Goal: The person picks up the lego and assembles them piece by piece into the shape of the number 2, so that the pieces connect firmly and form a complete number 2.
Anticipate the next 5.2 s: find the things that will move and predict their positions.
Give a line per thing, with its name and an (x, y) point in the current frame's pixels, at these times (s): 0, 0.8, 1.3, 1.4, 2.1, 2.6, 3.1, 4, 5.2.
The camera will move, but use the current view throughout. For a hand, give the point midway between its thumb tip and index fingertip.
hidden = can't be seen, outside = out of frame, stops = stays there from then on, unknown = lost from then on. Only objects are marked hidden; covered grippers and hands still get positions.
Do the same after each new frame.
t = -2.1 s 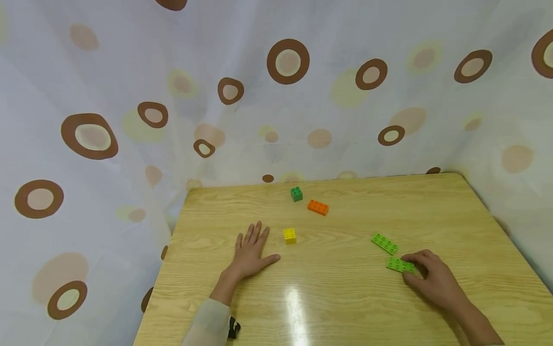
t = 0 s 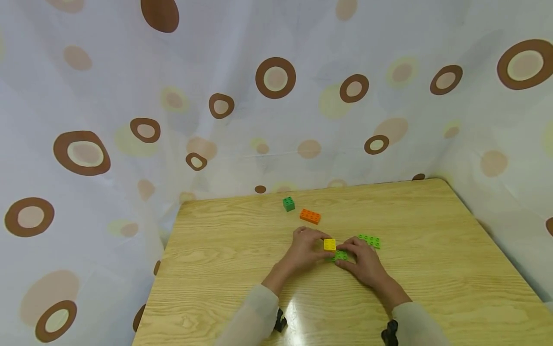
orange long lego brick: (310, 216) (310, 216) (310, 216) (310, 216) (310, 216) (310, 216) (310, 216) (313, 217) (330, 244)
left hand: (337, 244) (338, 250) (338, 250) (336, 250) (307, 234) (276, 225) (275, 224) (275, 224) (327, 244)
right hand: (339, 251) (339, 251) (340, 252) (339, 251) (346, 236) (331, 215) (316, 211) (312, 209) (329, 236)

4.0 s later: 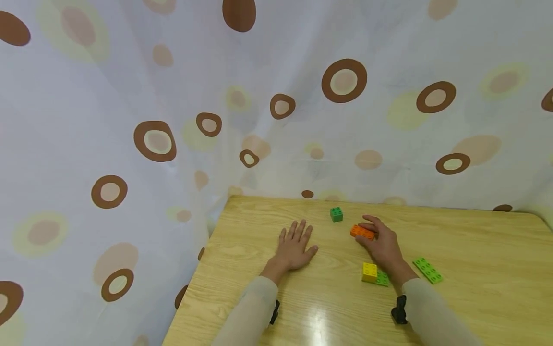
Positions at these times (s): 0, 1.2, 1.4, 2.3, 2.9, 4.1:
orange long lego brick: (363, 233) (383, 267) (382, 270) (378, 270) stops
left hand: (319, 233) (378, 266) (380, 269) (377, 269) (377, 270) (366, 261)
right hand: (362, 224) (383, 258) (381, 260) stops

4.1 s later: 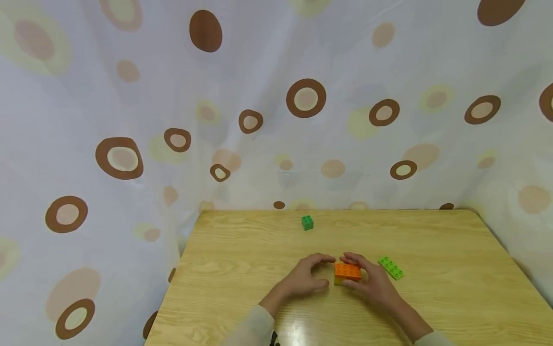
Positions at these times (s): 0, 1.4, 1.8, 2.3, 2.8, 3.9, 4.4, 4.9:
dark green square lego brick: (307, 222) (353, 252) (353, 251) (353, 251) (353, 251) (353, 251) (355, 251) (368, 244)
left hand: (336, 263) (355, 246) (319, 245) (317, 251) (317, 253) unknown
right hand: (346, 263) (367, 273) (368, 272) (367, 271) (371, 250) (350, 243) (351, 249) (362, 243)

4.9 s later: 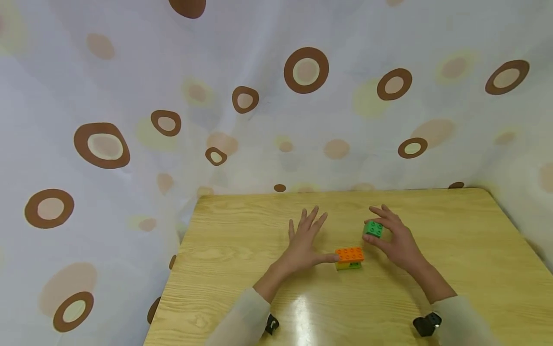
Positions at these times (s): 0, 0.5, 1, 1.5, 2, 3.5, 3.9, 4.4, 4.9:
dark green square lego brick: (373, 230) (362, 246) (356, 249) stops
lime green flat lego plate: (402, 247) (402, 247) (402, 247) (402, 247) (402, 247) (399, 233) (372, 242) (356, 254) (357, 253)
left hand: (338, 236) (347, 252) (346, 252) (347, 252) (348, 250) (335, 239) (352, 243) (352, 252) (352, 252)
right hand: (367, 229) (356, 246) (351, 249) (351, 248) (354, 250) (397, 222) (371, 228) (357, 240) (357, 242)

